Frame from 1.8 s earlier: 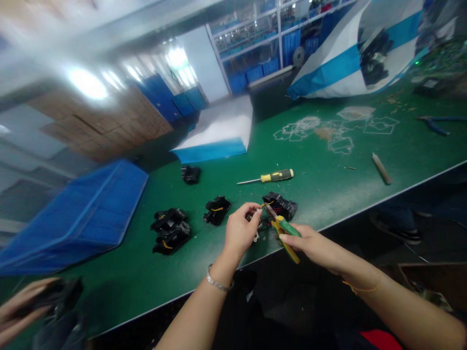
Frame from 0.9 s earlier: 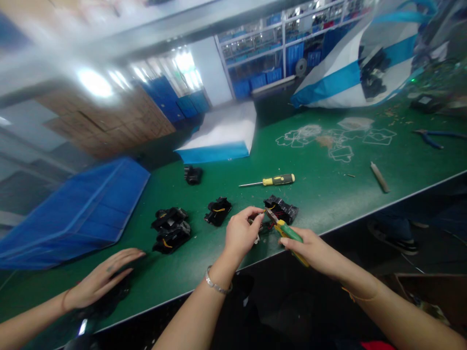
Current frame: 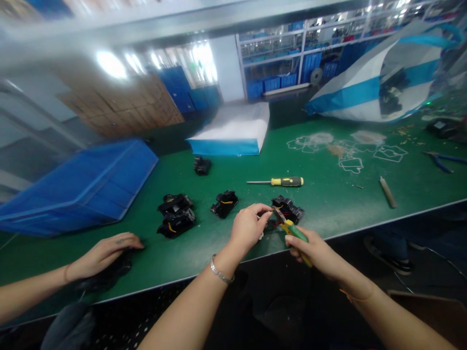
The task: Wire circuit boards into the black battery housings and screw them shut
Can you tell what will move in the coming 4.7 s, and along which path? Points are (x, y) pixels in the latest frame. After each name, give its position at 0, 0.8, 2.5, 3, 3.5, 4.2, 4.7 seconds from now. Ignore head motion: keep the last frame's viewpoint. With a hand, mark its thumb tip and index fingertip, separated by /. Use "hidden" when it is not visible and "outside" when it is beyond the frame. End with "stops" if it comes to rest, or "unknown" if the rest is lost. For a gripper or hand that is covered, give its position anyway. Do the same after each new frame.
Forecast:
green and yellow cutting pliers: (291, 230) (336, 196) (346, 200) stops
black battery housing: (288, 209) (288, 209) (332, 200) (305, 186) (269, 207) (257, 205) (264, 210)
white-framed circuit board with wired batteries: (261, 227) (259, 223) (268, 234) (265, 236) (265, 236) (309, 187) (311, 195)
left hand: (270, 213)/(273, 212) (264, 215)/(263, 201) (262, 246)/(278, 223) (279, 223)/(266, 185) (273, 216)/(267, 188) (258, 197)/(252, 186) (268, 205)/(265, 195)
right hand: (287, 237)/(288, 243) (330, 205)/(342, 187) (345, 196)/(337, 190) (318, 188)/(310, 177) (267, 209)/(265, 180) (284, 194)/(279, 192) (272, 215)/(272, 212)

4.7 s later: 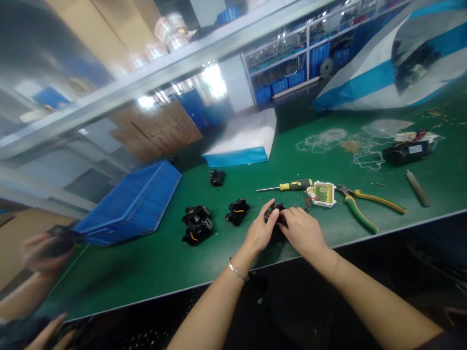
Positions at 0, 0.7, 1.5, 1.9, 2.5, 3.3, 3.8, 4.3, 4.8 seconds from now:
black battery housing: (275, 216) (274, 215) (276, 217) (277, 217) (278, 219) (274, 218) (264, 220) (265, 221) (272, 222)
left hand: (276, 211)/(274, 201) (279, 214)/(275, 200) (280, 211)/(281, 208) (280, 211)/(280, 207) (282, 213)/(282, 209) (277, 210)/(277, 206) (266, 211)/(266, 207) (268, 216)/(268, 212) (275, 215)/(273, 212)
right hand: (282, 221)/(282, 218) (286, 224)/(288, 226) (282, 225)/(290, 237) (284, 229)/(291, 242) (290, 225)/(300, 241) (325, 207)/(332, 222) (302, 217)/(317, 228) (276, 230)/(277, 219) (278, 231)/(287, 244)

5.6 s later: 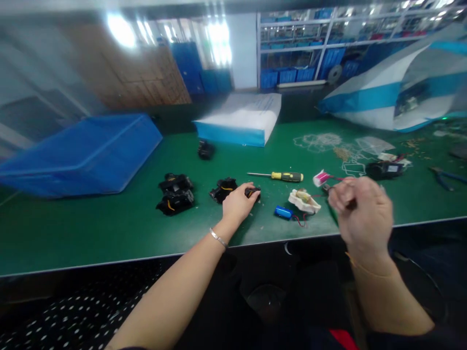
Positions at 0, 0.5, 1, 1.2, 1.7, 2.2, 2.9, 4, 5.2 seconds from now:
yellow and black screwdriver: (279, 176) (279, 176) (279, 176) (279, 176) (279, 176) (279, 176) (290, 185) (299, 250) (294, 249)
black battery housing: (252, 194) (250, 194) (248, 194) (250, 196) (248, 196) (255, 209) (258, 207) (260, 200) (261, 200)
white-framed circuit board with wired batteries: (304, 201) (363, 279) outside outside hidden hidden hidden hidden hidden
left hand: (258, 193)/(255, 189) (258, 194)/(249, 183) (257, 193)/(248, 181) (258, 196)/(249, 181) (251, 207)/(246, 182) (243, 211)/(256, 201) (245, 203)/(258, 189) (261, 195)/(262, 188) (261, 196)/(260, 194)

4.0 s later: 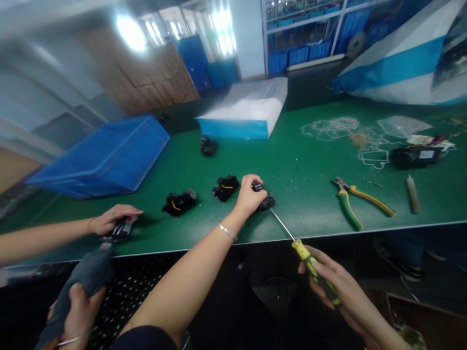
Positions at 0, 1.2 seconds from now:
right hand: (313, 261)/(303, 248) (304, 260)/(295, 253)

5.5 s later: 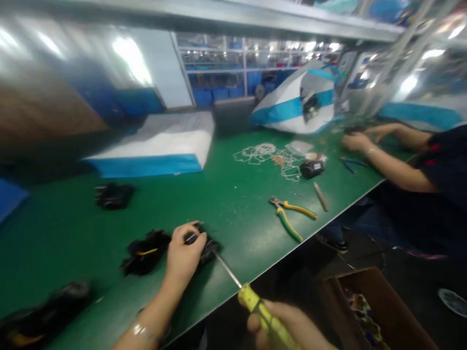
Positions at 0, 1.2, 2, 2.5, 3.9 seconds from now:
yellow and black screwdriver: (250, 299) (250, 304) (252, 297) (253, 302) (255, 283)
right hand: (259, 302)/(253, 329) (262, 300)/(264, 324) (256, 315)/(248, 278) (255, 314)/(247, 285) (269, 296)/(244, 273)

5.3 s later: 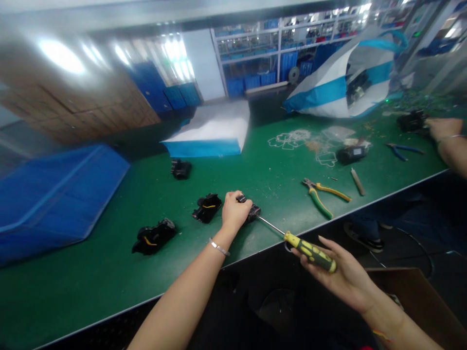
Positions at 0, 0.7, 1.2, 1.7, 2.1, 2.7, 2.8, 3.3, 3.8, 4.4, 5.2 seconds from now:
yellow and black screwdriver: (297, 242) (291, 243) (323, 235) (324, 233) (311, 251) (299, 255) (298, 254) (296, 253) (295, 256) (293, 257) (307, 244)
black battery housing: (249, 209) (248, 209) (248, 209) (257, 207) (258, 205) (256, 209) (257, 209) (257, 210) (258, 209) (257, 208) (256, 213)
left hand: (247, 202)/(246, 202) (246, 201)/(245, 202) (253, 201)/(239, 187) (250, 205)/(260, 202) (258, 190)/(251, 185) (257, 193)/(255, 200) (257, 193)/(255, 200) (257, 193)/(256, 200) (256, 194)/(256, 199) (254, 195)/(255, 200) (253, 196)/(252, 203)
right hand: (317, 239)/(300, 245) (306, 251)/(299, 235) (332, 248)/(330, 232) (340, 247)/(327, 238) (323, 262)/(317, 265) (310, 258)/(300, 265) (309, 258)/(299, 265) (308, 258)/(298, 265) (305, 258)/(293, 258) (298, 262)/(288, 255) (329, 245)/(308, 244)

